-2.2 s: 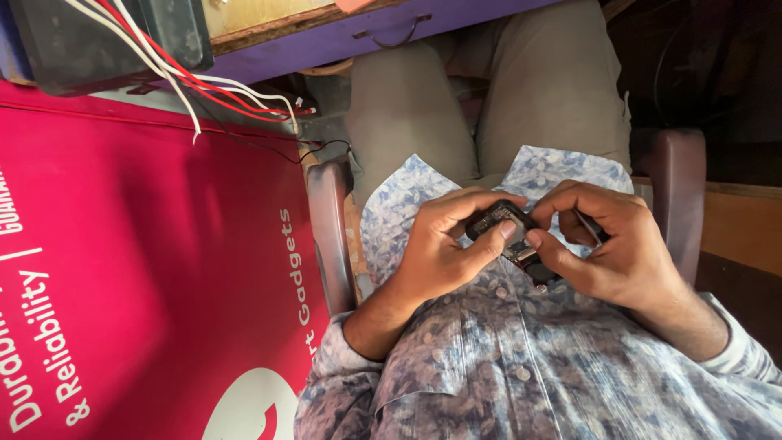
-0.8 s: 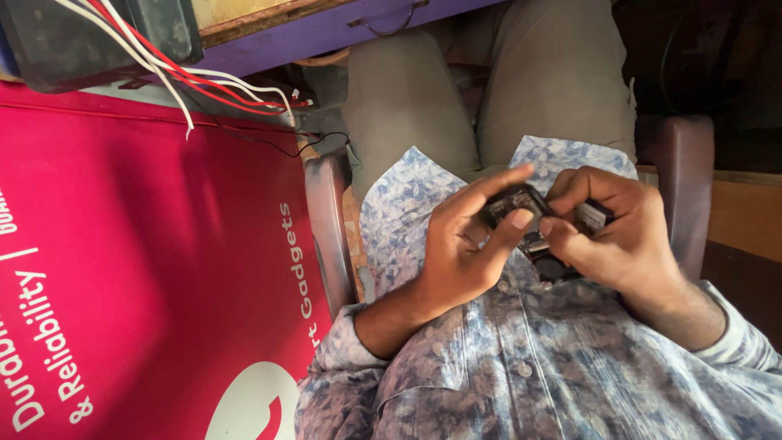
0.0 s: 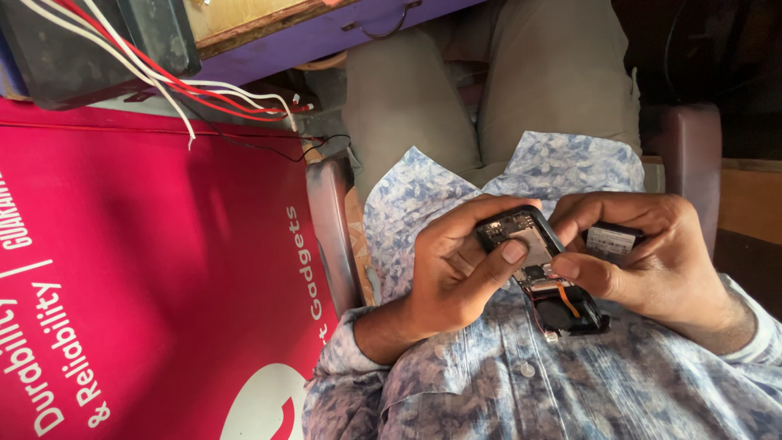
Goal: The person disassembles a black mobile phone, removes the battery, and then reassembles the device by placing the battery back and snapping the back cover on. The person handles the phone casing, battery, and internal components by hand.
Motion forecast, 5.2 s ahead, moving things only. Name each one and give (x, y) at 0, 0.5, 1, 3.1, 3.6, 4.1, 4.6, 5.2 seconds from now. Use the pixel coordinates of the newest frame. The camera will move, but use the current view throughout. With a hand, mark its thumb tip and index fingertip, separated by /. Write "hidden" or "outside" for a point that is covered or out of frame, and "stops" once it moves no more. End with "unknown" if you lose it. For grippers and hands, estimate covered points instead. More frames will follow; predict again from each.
black keypad mobile phone: (540, 269) (525, 229) (552, 224) (482, 136) (515, 43) (549, 12) (545, 23) (547, 24)
black rectangular phone battery: (612, 240) (610, 241) hidden hidden outside stops
left hand: (517, 247)/(526, 211) (523, 235)/(516, 211) (536, 293)/(523, 294) (491, 113)/(488, 89) (529, 25)/outside outside outside outside
right hand: (566, 269)/(563, 247) (541, 248)/(555, 223) (555, 254)/(579, 266) unknown

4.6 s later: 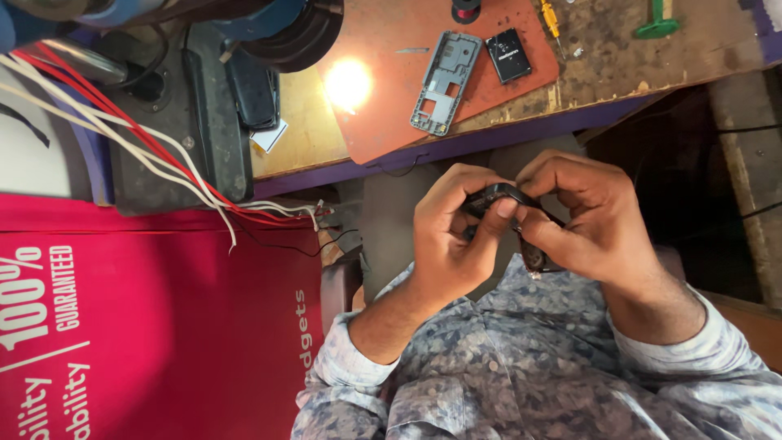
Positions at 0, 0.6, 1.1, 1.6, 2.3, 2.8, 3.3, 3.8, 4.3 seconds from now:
black keypad mobile phone: (513, 222) (513, 225) (509, 233) (507, 199) (503, 186) (515, 197) (529, 193) (538, 197) (536, 207)
left hand: (511, 202)/(506, 190) (505, 202)/(502, 189) (502, 208)/(498, 197) (453, 188)/(454, 168) (462, 208)/(447, 179) (480, 216)/(478, 183) (471, 218)/(489, 184) (482, 222)/(499, 200) (491, 221)/(500, 206)
right hand: (530, 217)/(528, 209) (522, 218)/(519, 203) (524, 223)/(521, 210) (591, 205)/(546, 159) (554, 191)/(576, 154) (552, 199)/(550, 156) (569, 191)/(564, 155) (576, 194)/(569, 156) (571, 206)/(563, 160)

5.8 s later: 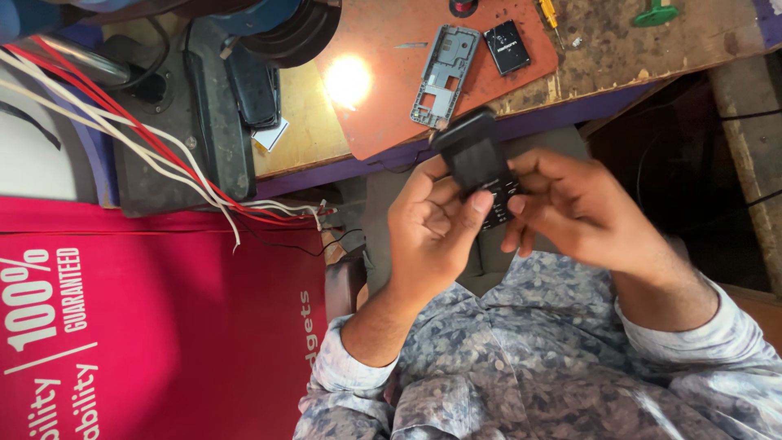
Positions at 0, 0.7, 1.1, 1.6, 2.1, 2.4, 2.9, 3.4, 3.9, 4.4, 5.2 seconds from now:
black keypad mobile phone: (480, 170) (494, 172) (495, 175) (494, 173) (522, 169) (522, 170) (506, 186) (486, 192) (493, 206) (506, 218) (515, 208)
left hand: (483, 196)/(469, 154) (485, 204)/(482, 159) (485, 210)/(485, 162) (483, 209)/(482, 161) (505, 229)/(495, 151) (503, 230)/(494, 156) (487, 206)/(497, 172) (458, 187)/(488, 133) (454, 178)/(519, 196) (469, 194)/(529, 182) (504, 215)/(525, 190)
right hand: (517, 205)/(496, 184) (526, 194)/(527, 205) (529, 197)/(527, 204) (522, 199)/(515, 197) (516, 211)/(511, 194) (517, 213)/(508, 193) (528, 195)/(504, 205) (494, 246)/(497, 173) (518, 206)/(534, 168) (538, 202)/(541, 174) (550, 195)/(546, 172)

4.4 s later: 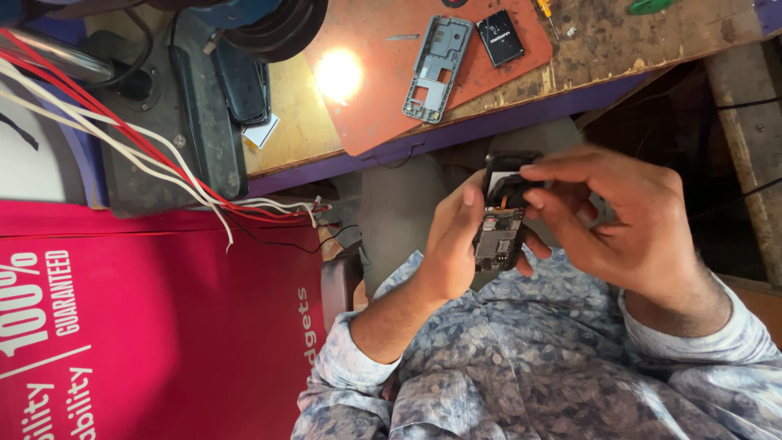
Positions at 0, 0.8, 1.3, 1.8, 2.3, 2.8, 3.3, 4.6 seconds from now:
black keypad mobile phone: (503, 213) (513, 203) (528, 179) (464, 212) (449, 229) (482, 261) (483, 274) (478, 280)
black rectangular phone battery: (500, 37) (500, 37) (500, 37) (500, 37) (521, 47) (481, 283) (479, 310) (473, 319)
left hand: (465, 189)/(527, 176) (501, 210)/(522, 184) (507, 208)/(525, 182) (455, 195)/(478, 176) (403, 217)/(453, 196) (437, 244)/(482, 219) (450, 262)/(487, 225) (442, 273)/(479, 230)
right hand: (535, 196)/(538, 167) (548, 189)/(543, 165) (562, 151)/(558, 125) (505, 138)/(505, 108) (524, 56)/(537, 18) (489, 277)/(486, 250) (501, 323)/(483, 279) (495, 322)/(484, 299)

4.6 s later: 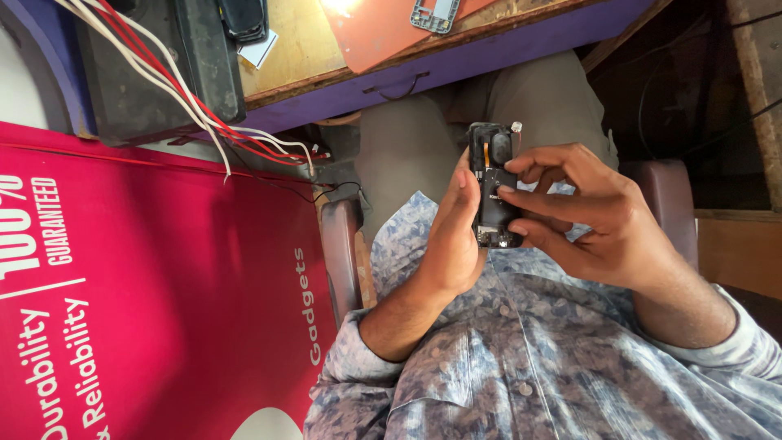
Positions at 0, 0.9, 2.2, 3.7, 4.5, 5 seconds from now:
black keypad mobile phone: (495, 186) (492, 185) (512, 181) (517, 197) stops
black rectangular phone battery: (497, 202) (497, 202) (518, 198) (521, 216) stops
left hand: (457, 173)/(495, 135) (457, 172)/(493, 133) (474, 204)/(512, 152) (480, 226)/(513, 155) (483, 228)/(512, 157) (479, 223)/(513, 157)
right hand: (515, 225)/(504, 197) (504, 256)/(508, 208) (541, 233)/(531, 197) (548, 257)/(542, 219) (528, 291)/(537, 233) (521, 277)/(543, 221)

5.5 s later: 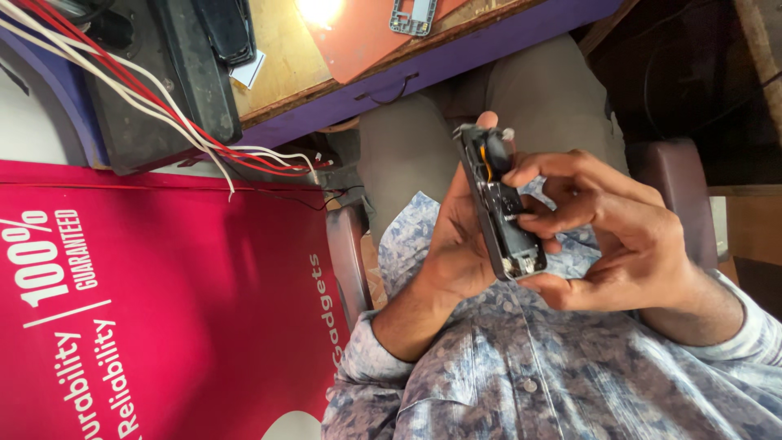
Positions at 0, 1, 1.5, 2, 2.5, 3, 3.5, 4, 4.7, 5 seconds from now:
black keypad mobile phone: (501, 203) (505, 185) (505, 186) (504, 182) (499, 171) stops
left hand: (496, 249)/(484, 129) (517, 206)/(507, 184) (522, 208)/(514, 182) (520, 200)/(514, 180) (511, 186)/(505, 160) (512, 185)/(506, 163) stops
right hand: (530, 285)/(537, 228) (543, 204)/(527, 171) (545, 197)/(523, 173) (535, 190)/(515, 165) (517, 175)/(505, 157) (520, 176)/(508, 159) stops

